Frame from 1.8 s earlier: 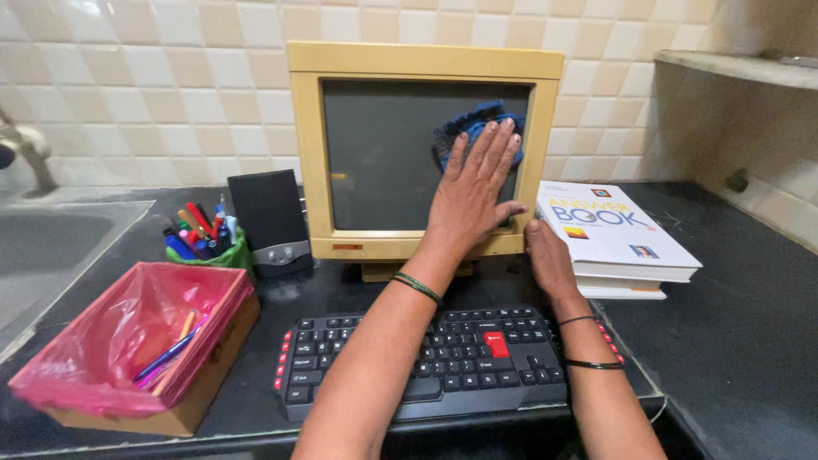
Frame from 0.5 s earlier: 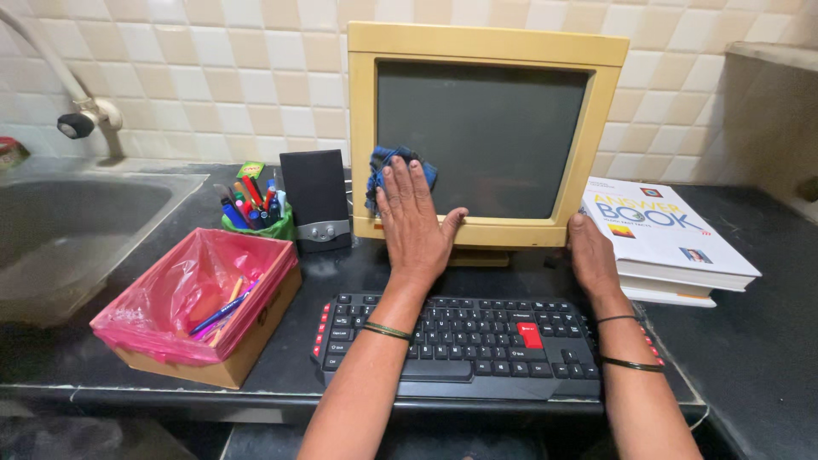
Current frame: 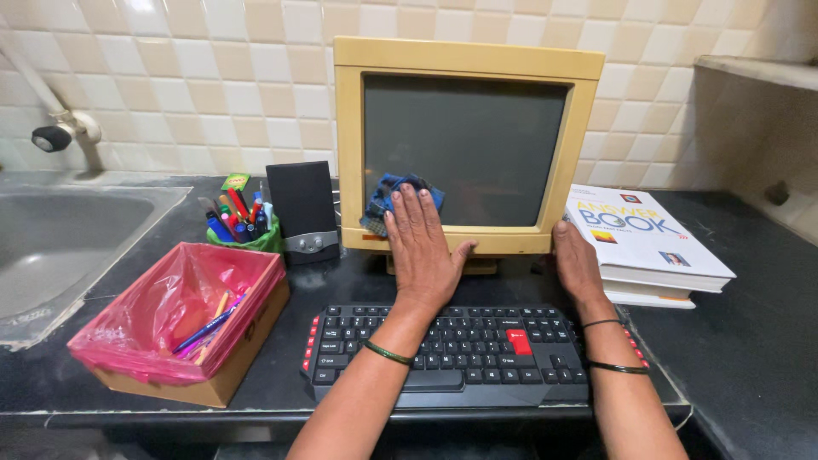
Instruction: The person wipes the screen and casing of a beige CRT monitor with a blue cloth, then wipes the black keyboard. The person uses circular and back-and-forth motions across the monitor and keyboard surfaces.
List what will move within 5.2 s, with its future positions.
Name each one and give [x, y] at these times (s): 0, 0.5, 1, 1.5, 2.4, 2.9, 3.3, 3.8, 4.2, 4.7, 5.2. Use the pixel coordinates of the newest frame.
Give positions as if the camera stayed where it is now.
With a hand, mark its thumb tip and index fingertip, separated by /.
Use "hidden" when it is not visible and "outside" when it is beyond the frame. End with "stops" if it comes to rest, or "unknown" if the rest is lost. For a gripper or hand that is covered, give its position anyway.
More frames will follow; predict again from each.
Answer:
blue cloth: [403, 202] [448, 206] [448, 221] [382, 213] [497, 221] [433, 228] [352, 227] [372, 233] [379, 232] [467, 232] [547, 237]
left hand: [475, 240]/[419, 191] [473, 253]/[474, 203] [394, 211]/[378, 171] [336, 194]/[339, 181] [330, 204]/[353, 203] [334, 203]/[360, 202] [336, 209]/[356, 205] [334, 203]/[351, 203] [353, 200]/[343, 187] [349, 197]/[341, 185] [344, 197]/[337, 183]
right hand: [562, 222]/[550, 237] [510, 239]/[513, 218] [477, 245]/[448, 216] [370, 246]/[375, 219] [500, 244]/[488, 224] [439, 259]/[426, 244] [357, 258]/[344, 252] [377, 272]/[365, 257] [384, 276]/[371, 258] [475, 272]/[463, 261] [556, 259]/[546, 248]

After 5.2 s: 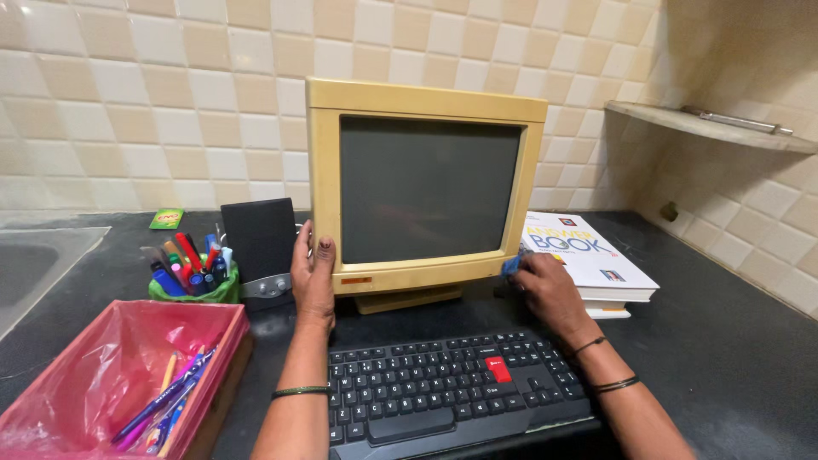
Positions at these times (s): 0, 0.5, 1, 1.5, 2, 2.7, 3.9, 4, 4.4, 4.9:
blue cloth: [515, 264] [521, 252] [544, 164] hidden hidden [535, 189] [382, 74] [355, 71] [378, 73] [486, 82]
left hand: [326, 237]/[309, 221] [329, 236]/[311, 222] [329, 235]/[314, 220] [331, 234]/[318, 218] [331, 231]/[315, 217] [327, 234]/[315, 219] [308, 236]/[312, 222] [309, 235]/[313, 222] [306, 236]/[315, 223] [293, 243]/[316, 234]
right hand: [525, 285]/[515, 275] [542, 233]/[518, 229] [576, 147]/[517, 152] [577, 104]/[511, 112] [552, 182]/[500, 191] [559, 158]/[509, 170] [367, 53]/[390, 76] [340, 53]/[363, 71] [385, 80]/[393, 87] [472, 64]/[495, 87]

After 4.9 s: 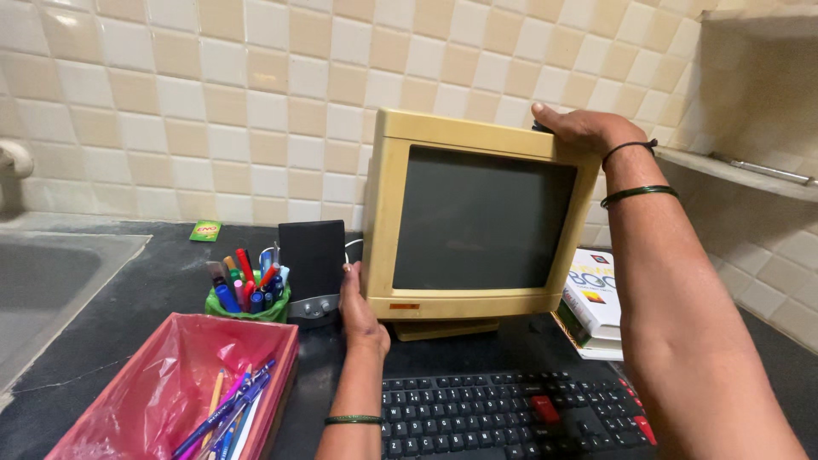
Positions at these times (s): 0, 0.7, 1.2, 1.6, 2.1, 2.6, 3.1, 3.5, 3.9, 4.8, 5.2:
blue cloth: [542, 126] [386, 108] [358, 134] hidden hidden hidden [357, 297] [378, 305] [369, 242] [440, 145] [492, 152]
left hand: [344, 268]/[362, 260] [330, 276]/[364, 265] [325, 278]/[362, 267] [321, 280]/[362, 268] [306, 286]/[359, 258] [316, 278]/[363, 257] [324, 271]/[372, 261] [320, 274]/[373, 262] [330, 274]/[369, 258] [371, 270]/[372, 260] [372, 272]/[371, 258]
right hand: [533, 110]/[549, 131] [379, 96]/[400, 116] [378, 131]/[387, 131] [350, 187]/[377, 154] [355, 273]/[363, 228] [355, 311]/[367, 278] [386, 333]/[357, 314] [407, 336]/[370, 320] [370, 266]/[351, 228] [446, 162]/[444, 113] [497, 168]/[505, 123]

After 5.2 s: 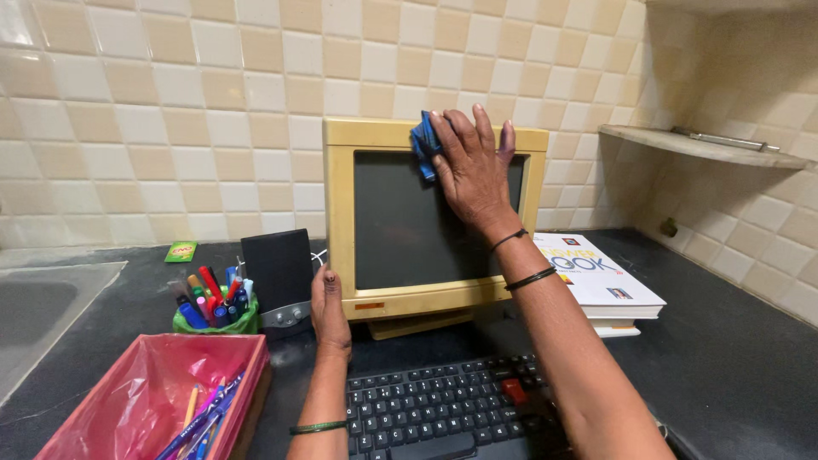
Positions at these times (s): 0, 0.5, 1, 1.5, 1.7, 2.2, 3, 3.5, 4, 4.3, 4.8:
blue cloth: [428, 144] [489, 143] [514, 142] [529, 147] [528, 159] [520, 224] [508, 274] [489, 289] [418, 293] [376, 297] [394, 286]
right hand: [436, 159]/[435, 115] [493, 160]/[502, 118] [514, 162]/[534, 118] [519, 161]/[554, 132] [521, 169]/[552, 151] [514, 231]/[537, 216] [524, 287]/[518, 257] [498, 300]/[493, 277] [431, 311]/[414, 287] [389, 313]/[375, 289] [396, 315]/[383, 287]

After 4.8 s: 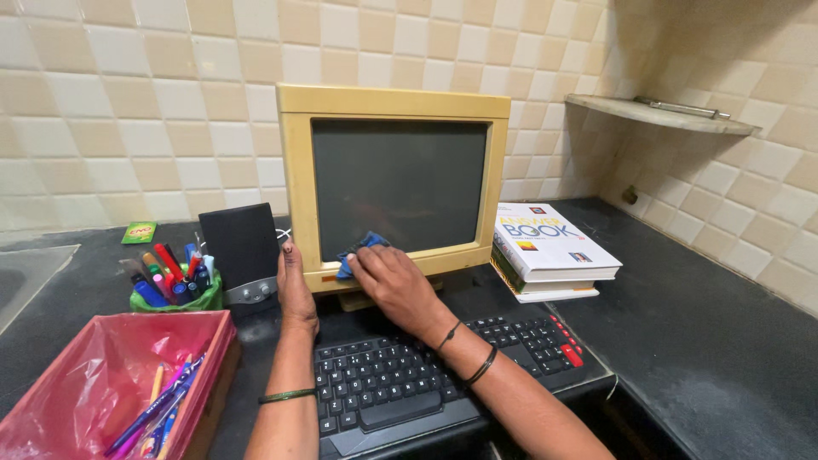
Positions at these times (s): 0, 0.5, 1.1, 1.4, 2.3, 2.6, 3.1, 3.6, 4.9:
blue cloth: [362, 253] [458, 242] [467, 185] [467, 139] [402, 224] [425, 153] [451, 141] [381, 139] [334, 250]
right hand: [365, 281]/[351, 255] [462, 263]/[451, 239] [478, 196]/[466, 178] [480, 148]/[469, 131] [414, 239]/[400, 224] [446, 173]/[430, 149] [453, 154]/[456, 124] [391, 159]/[383, 124] [345, 272]/[328, 260]

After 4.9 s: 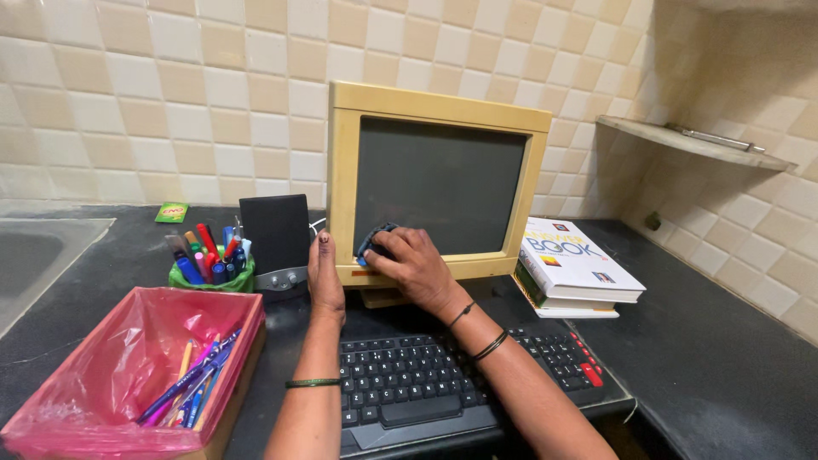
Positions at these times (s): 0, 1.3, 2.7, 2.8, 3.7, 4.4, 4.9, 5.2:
blue cloth: [373, 244] [428, 263] [493, 267] [501, 266] [440, 304] [395, 312] [377, 312] [365, 312]
right hand: [381, 267]/[367, 253] [439, 282]/[424, 271] [493, 302]/[482, 289] [501, 300]/[489, 286] [454, 307]/[449, 296] [382, 322]/[401, 307] [342, 304]/[354, 299] [371, 313]/[360, 302]

